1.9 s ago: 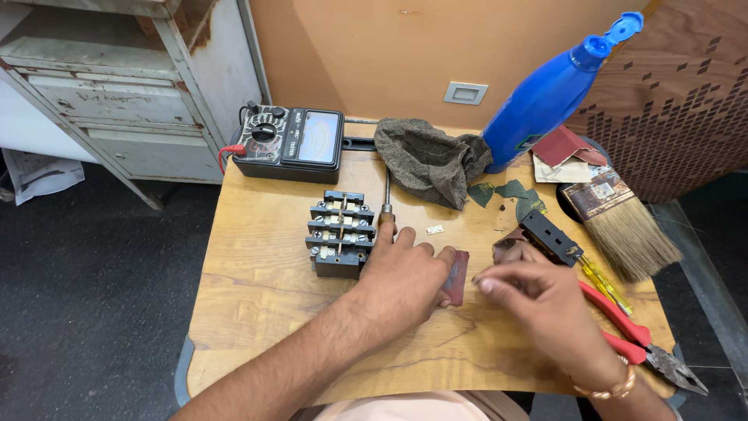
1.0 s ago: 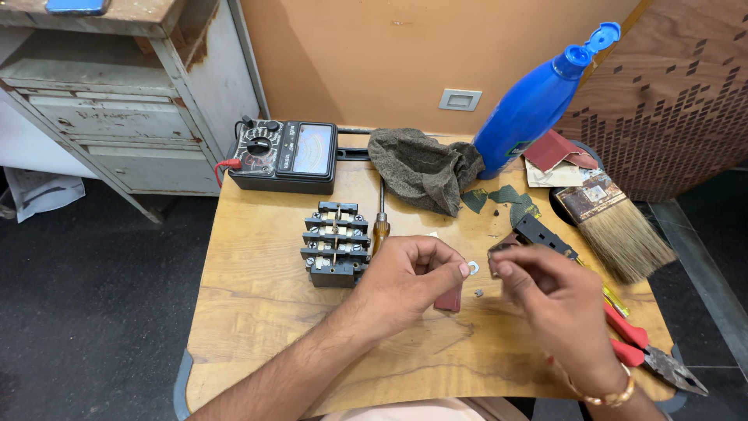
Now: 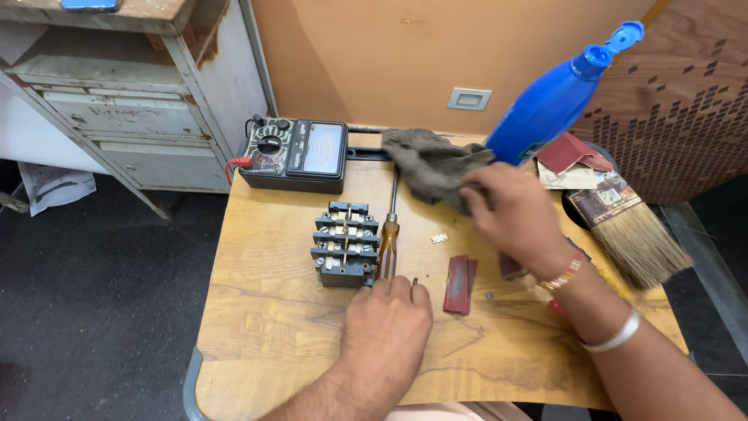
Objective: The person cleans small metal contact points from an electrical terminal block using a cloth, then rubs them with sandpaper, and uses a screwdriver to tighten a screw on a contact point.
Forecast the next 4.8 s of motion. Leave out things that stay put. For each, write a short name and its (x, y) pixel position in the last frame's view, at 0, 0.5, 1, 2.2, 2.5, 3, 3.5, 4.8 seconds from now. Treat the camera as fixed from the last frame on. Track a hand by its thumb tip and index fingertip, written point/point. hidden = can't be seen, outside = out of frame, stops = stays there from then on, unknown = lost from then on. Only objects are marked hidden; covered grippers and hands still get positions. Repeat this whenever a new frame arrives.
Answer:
dark grey-brown cloth: (436, 166) (446, 215) (437, 191) (439, 164) stops
folded maroon sandpaper strip: (459, 284) (459, 284) (459, 284) (471, 264) (412, 287) (444, 311) (470, 315) (510, 276)
left hand: (408, 323)/(410, 306) (459, 362)/(438, 325) (460, 363)/(444, 322) (438, 295)/(425, 293) (398, 318)/(390, 292) (416, 334)/(413, 314) (456, 311)/(452, 290) (438, 311)/(430, 300)
right hand: (463, 189)/(465, 180) (455, 292)/(461, 282) (469, 231)/(473, 227) (496, 293)/(497, 280) (419, 316)/(425, 296) (482, 284)/(475, 283) (498, 273)/(490, 279) (534, 261)/(509, 264)

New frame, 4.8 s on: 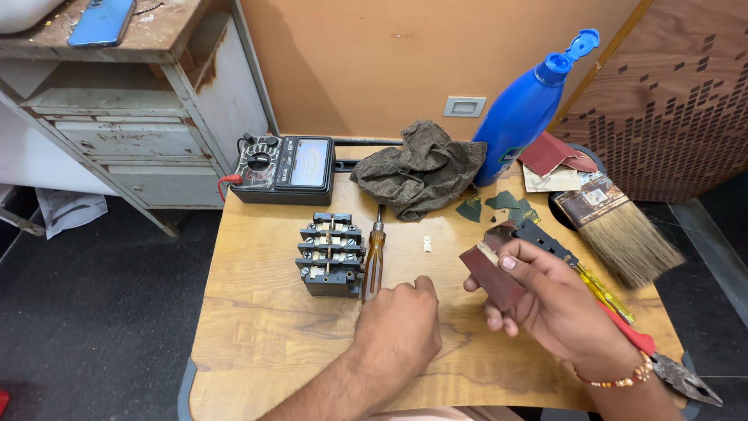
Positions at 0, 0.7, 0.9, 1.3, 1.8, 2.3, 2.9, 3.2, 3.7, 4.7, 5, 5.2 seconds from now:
folded maroon sandpaper strip: (492, 276) (468, 280) (476, 289) (482, 303) (476, 307) (471, 307) (494, 291) (559, 249) (510, 252) (491, 300) (505, 298) (507, 295)
small metal contact point: hidden hidden hidden hidden hidden hidden hidden hidden hidden (489, 289) (504, 306) (506, 309)
left hand: (424, 313)/(417, 302) (473, 299)/(468, 259) (468, 319)/(476, 272) (473, 338)/(472, 285) (465, 331)/(457, 300) (465, 323)/(461, 304) (480, 305)/(480, 294) (436, 316)/(438, 294) (410, 332)/(420, 308) (477, 297)/(480, 291) (495, 314)/(498, 307) (496, 317)/(502, 304)
right hand: (513, 261)/(491, 265) (487, 286)/(480, 276) (491, 285)/(487, 273) (495, 293)/(498, 278) (494, 311)/(493, 290) (482, 318)/(479, 296) (498, 303)/(489, 280) (564, 254)/(539, 245) (535, 265)/(507, 263) (507, 304)/(497, 277) (522, 297)/(513, 272) (520, 300)/(514, 273)

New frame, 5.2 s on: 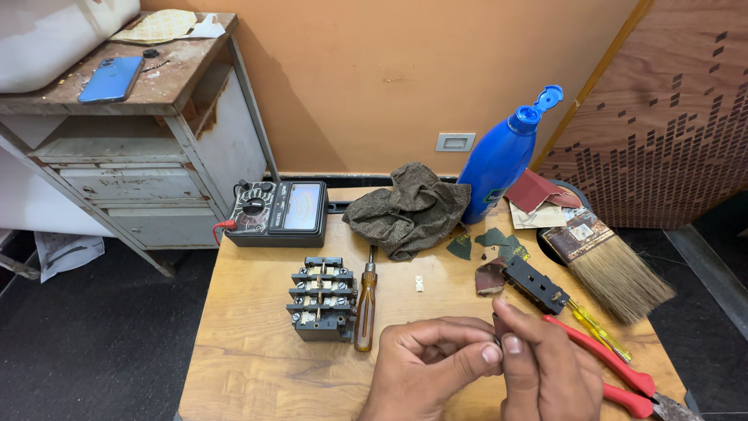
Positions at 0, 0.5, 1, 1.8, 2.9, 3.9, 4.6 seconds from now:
folded maroon sandpaper strip: (498, 330) (490, 334) (493, 303) (495, 301) (488, 276) (436, 266) (446, 258)
small metal contact point: (497, 345) (485, 323) (489, 319) (489, 318) (484, 293) hidden hidden
left hand: (488, 353)/(493, 340) (475, 331)/(482, 324) (483, 326)/(488, 316) (485, 322)/(487, 313) (481, 297)/(484, 291) (430, 267)/(433, 258) (440, 280)/(442, 275)
right hand: (511, 335)/(504, 308) (504, 332)/(495, 305) (507, 309)/(500, 284) (504, 307)/(502, 284) (499, 280)/(494, 256) (442, 268)/(437, 243) (456, 261)/(452, 241)

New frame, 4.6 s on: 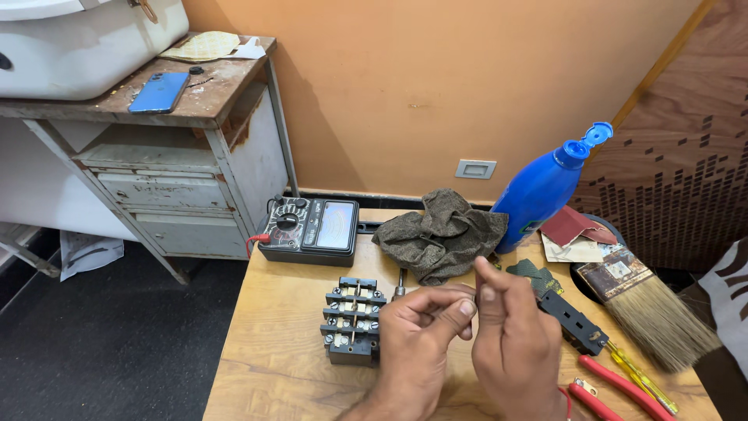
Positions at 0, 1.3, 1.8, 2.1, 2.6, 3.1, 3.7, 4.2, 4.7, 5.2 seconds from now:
folded maroon sandpaper strip: (478, 284) (494, 308) (494, 305) (497, 291) (500, 288) (498, 291) (528, 307) (499, 296) (495, 309) (490, 306)
left hand: (470, 307)/(472, 301) (478, 313)/(486, 304) (478, 313)/(485, 303) (482, 315)/(491, 309) (486, 316)/(493, 308) (484, 315)/(491, 306) (473, 304)/(485, 302) (479, 310)/(489, 305) (477, 309)/(486, 303) (473, 303)/(483, 297)
right hand: (488, 289)/(484, 268) (503, 314)/(507, 299) (500, 313)/(503, 299) (501, 301)/(503, 291) (507, 299)/(508, 288) (505, 302)/(507, 291) (541, 317)/(541, 303) (504, 305)/(510, 297) (500, 315)/(503, 302) (496, 310)/(499, 298)

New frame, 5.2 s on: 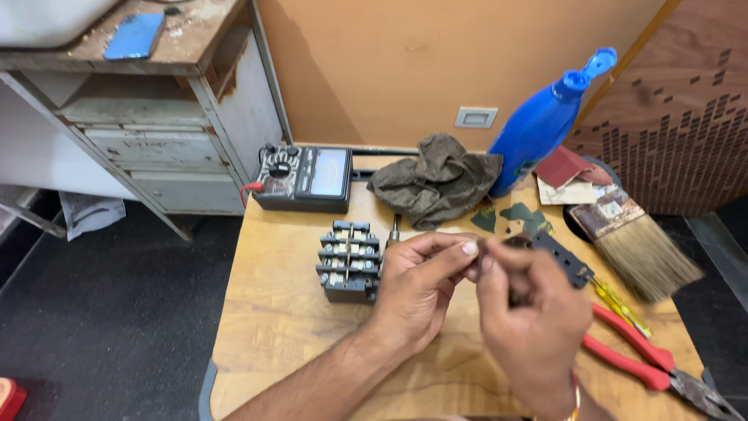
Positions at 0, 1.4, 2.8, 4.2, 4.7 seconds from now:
folded maroon sandpaper strip: (483, 251) (484, 243) (500, 228) (489, 248) (488, 246)
small metal contact point: (478, 248) (480, 242) (492, 253) (483, 258) (481, 247)
left hand: (466, 250)/(476, 243) (464, 246)/(472, 237) (483, 262)/(488, 259) (477, 264)/(483, 256) (466, 255)/(474, 251)
right hand: (489, 256)/(492, 243) (489, 247)/(497, 238) (507, 235)/(514, 225) (489, 257)/(498, 247) (475, 277)/(480, 266)

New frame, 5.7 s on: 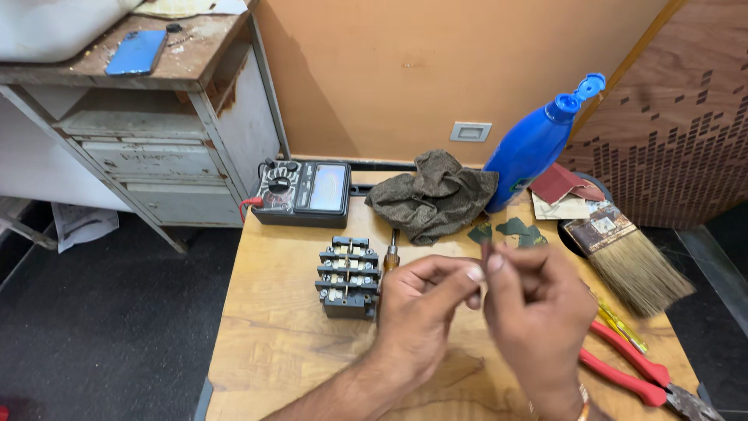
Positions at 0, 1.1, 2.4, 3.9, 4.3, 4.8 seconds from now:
folded maroon sandpaper strip: (486, 253) (490, 262) (497, 257) (496, 253) (487, 272) (502, 269)
right hand: (496, 263)/(499, 262) (499, 272)/(502, 261) (503, 266)/(512, 258) (504, 265)/(511, 256) (489, 278)/(500, 268) (505, 287)/(518, 250)

